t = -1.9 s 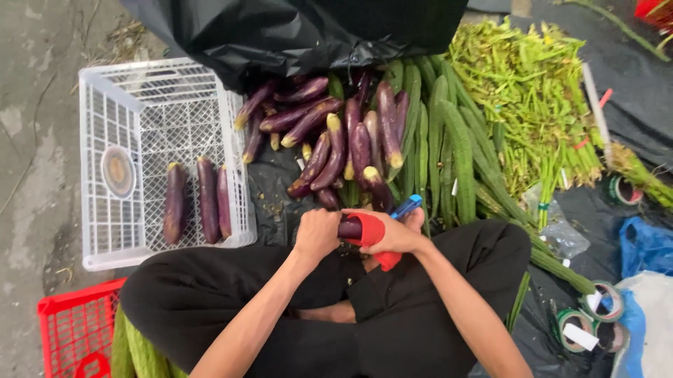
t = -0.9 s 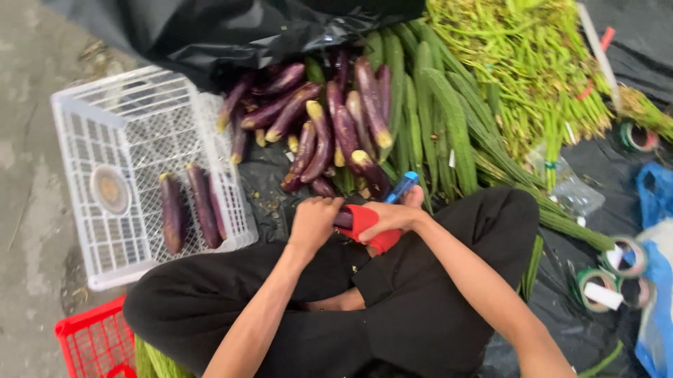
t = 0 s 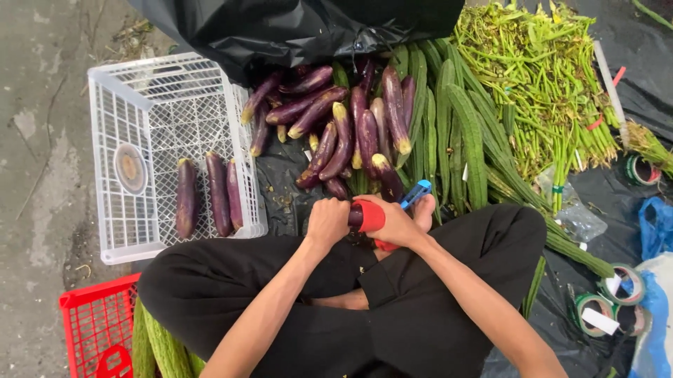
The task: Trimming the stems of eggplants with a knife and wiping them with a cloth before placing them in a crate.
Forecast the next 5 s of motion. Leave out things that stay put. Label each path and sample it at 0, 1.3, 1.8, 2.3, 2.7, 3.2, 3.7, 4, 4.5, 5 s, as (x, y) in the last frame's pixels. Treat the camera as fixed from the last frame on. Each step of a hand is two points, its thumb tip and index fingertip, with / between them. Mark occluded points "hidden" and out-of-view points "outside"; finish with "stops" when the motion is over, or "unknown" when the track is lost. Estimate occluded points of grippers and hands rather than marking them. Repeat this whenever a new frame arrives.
red cloth: (372, 219) (366, 226) (365, 213) (371, 220) (392, 219) (388, 224) (375, 221) (371, 221) (376, 225) (392, 217)
left hand: (339, 220)/(340, 213) (343, 240)/(340, 230) (337, 223)/(340, 208) (340, 212)/(361, 185) (356, 197)/(372, 190) (344, 206)/(365, 195) (340, 214)/(344, 210) (341, 228)/(339, 209) (355, 233)/(337, 224) (361, 231)/(351, 212)
right hand: (370, 235)/(358, 201) (368, 239)/(362, 221) (365, 214)/(361, 199) (381, 233)/(386, 219) (377, 225)/(374, 209) (374, 237)/(366, 218) (363, 236)/(354, 206) (361, 232)/(353, 204) (358, 228)/(357, 210) (377, 196)/(378, 207)

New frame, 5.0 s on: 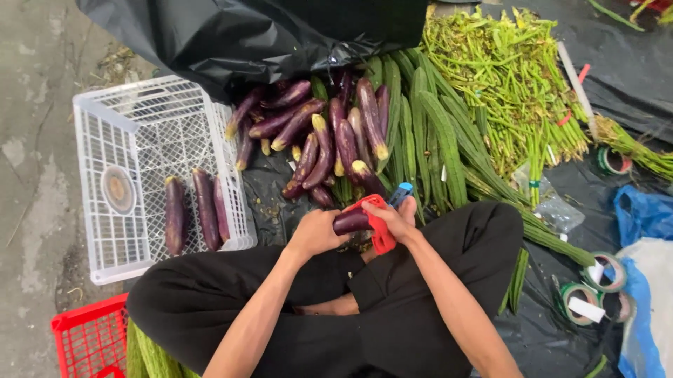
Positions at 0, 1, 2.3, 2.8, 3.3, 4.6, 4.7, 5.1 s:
long purple eggplant: (345, 223) (336, 225) (347, 203) (336, 211) (343, 205) (331, 200) (331, 203) (336, 224)
red cloth: (377, 223) (366, 235) (367, 233) (360, 245) (367, 241) (318, 224) (326, 205) (333, 210)
left hand: (348, 239)/(338, 221) (323, 229)/(330, 217) (332, 207)/(320, 205) (328, 201)/(341, 208) (339, 206)/(347, 202) (324, 203)/(334, 187) (323, 203)/(338, 207) (328, 215)/(336, 228)
right hand: (362, 203)/(364, 214) (340, 237)/(346, 230) (353, 229)/(357, 226) (349, 244)/(354, 249) (354, 246)/(360, 240) (332, 201)/(349, 171) (332, 178)/(352, 147) (329, 210)/(360, 179)

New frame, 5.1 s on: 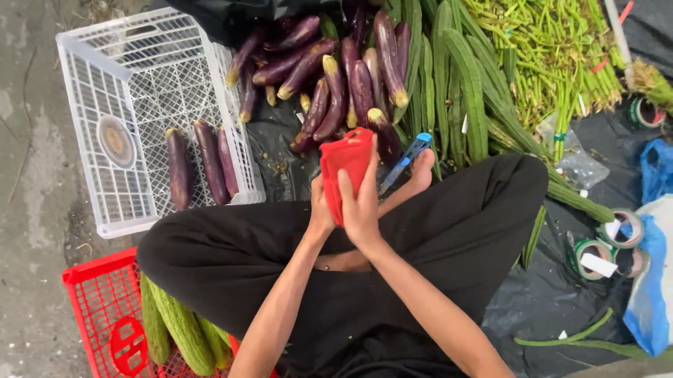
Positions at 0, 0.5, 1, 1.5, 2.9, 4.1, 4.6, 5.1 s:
long purple eggplant: (347, 186) (352, 211) (363, 225) (361, 184) (361, 208) (359, 208) (360, 205) (364, 200)
red cloth: (345, 170) (374, 169) (376, 181) (397, 176) (383, 187) (382, 183) (387, 180) (390, 177)
left hand: (338, 176)/(346, 189) (357, 176)/(360, 198) (374, 190)/(378, 199) (380, 192)/(372, 175) (368, 181)/(367, 213) (355, 166)/(375, 196) (375, 186)/(368, 194) (373, 175)/(368, 183)
right hand: (341, 169)/(373, 137) (373, 158)/(394, 132) (359, 169)/(368, 166) (420, 150)/(400, 151) (387, 171)/(362, 153) (375, 162)/(362, 170) (387, 160)/(380, 157) (393, 160)/(397, 147)

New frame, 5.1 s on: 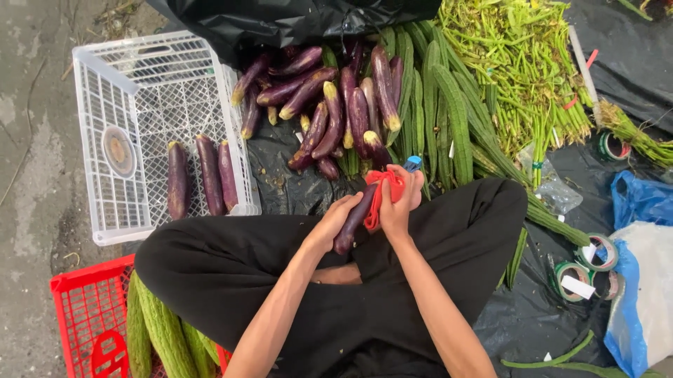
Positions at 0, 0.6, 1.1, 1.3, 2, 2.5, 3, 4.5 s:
long purple eggplant: (356, 216) (339, 188) (334, 184) (332, 187) (339, 189) (345, 196) (350, 210) (319, 195)
red cloth: (382, 195) (357, 210) (344, 204) (346, 209) (353, 225) (342, 230) (353, 199) (350, 223)
left hand: (365, 192)/(361, 201) (327, 169)/(340, 178) (329, 175)/(338, 180) (330, 172)/(337, 181) (330, 172)/(338, 183) (343, 176)/(349, 184) (341, 181)/(355, 191) (316, 183)/(312, 177)
right hand: (384, 179)/(388, 167) (365, 191)/(376, 174) (327, 215)/(349, 175) (323, 231)/(348, 180) (355, 239)/(355, 200) (335, 247)/(341, 200) (348, 192)/(365, 155) (337, 214)/(332, 210)

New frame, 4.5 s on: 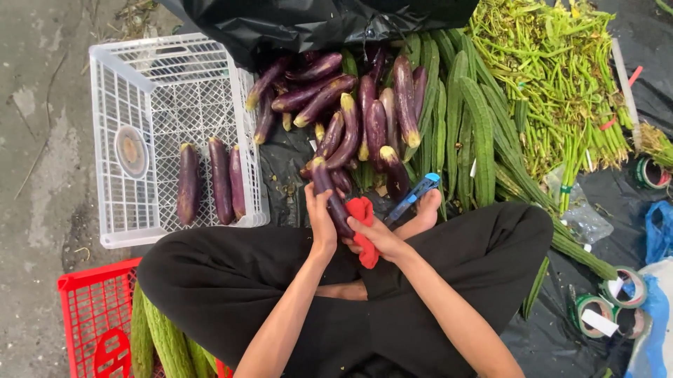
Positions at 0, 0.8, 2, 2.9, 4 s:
long purple eggplant: (332, 200) (329, 196) (342, 193) (351, 196) (344, 189)
left hand: (330, 189)/(326, 182) (316, 186)/(324, 176) (325, 179)/(338, 182) (348, 182)/(344, 172) (333, 187)/(346, 166)
right hand: (350, 220)/(345, 214) (348, 209)/(351, 212) (383, 186)/(348, 206) (360, 216)/(358, 205) (352, 251)/(381, 200)

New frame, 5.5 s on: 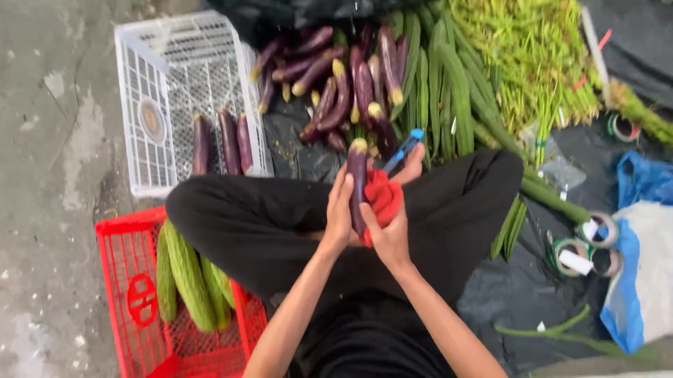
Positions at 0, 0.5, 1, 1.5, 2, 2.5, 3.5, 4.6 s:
long purple eggplant: (357, 187) (380, 204) (354, 197) (336, 160) (364, 190) (391, 211) (367, 159) (350, 150)
red cloth: (383, 202) (400, 158) (358, 187) (357, 206) (361, 240) (383, 267) (395, 156) (362, 115)
left hand: (357, 179)/(361, 159) (372, 190)/(375, 172) (344, 189)/(352, 175) (325, 153)/(334, 142) (362, 176)/(372, 162) (382, 210)/(393, 190) (338, 142)/(363, 134) (306, 139)/(349, 132)
right hand: (358, 211)/(380, 185) (392, 161)/(417, 136) (352, 195)/(342, 179) (357, 213)/(344, 187) (350, 220)/(358, 200) (376, 253)/(376, 228) (364, 191)/(387, 134) (364, 127)/(351, 106)

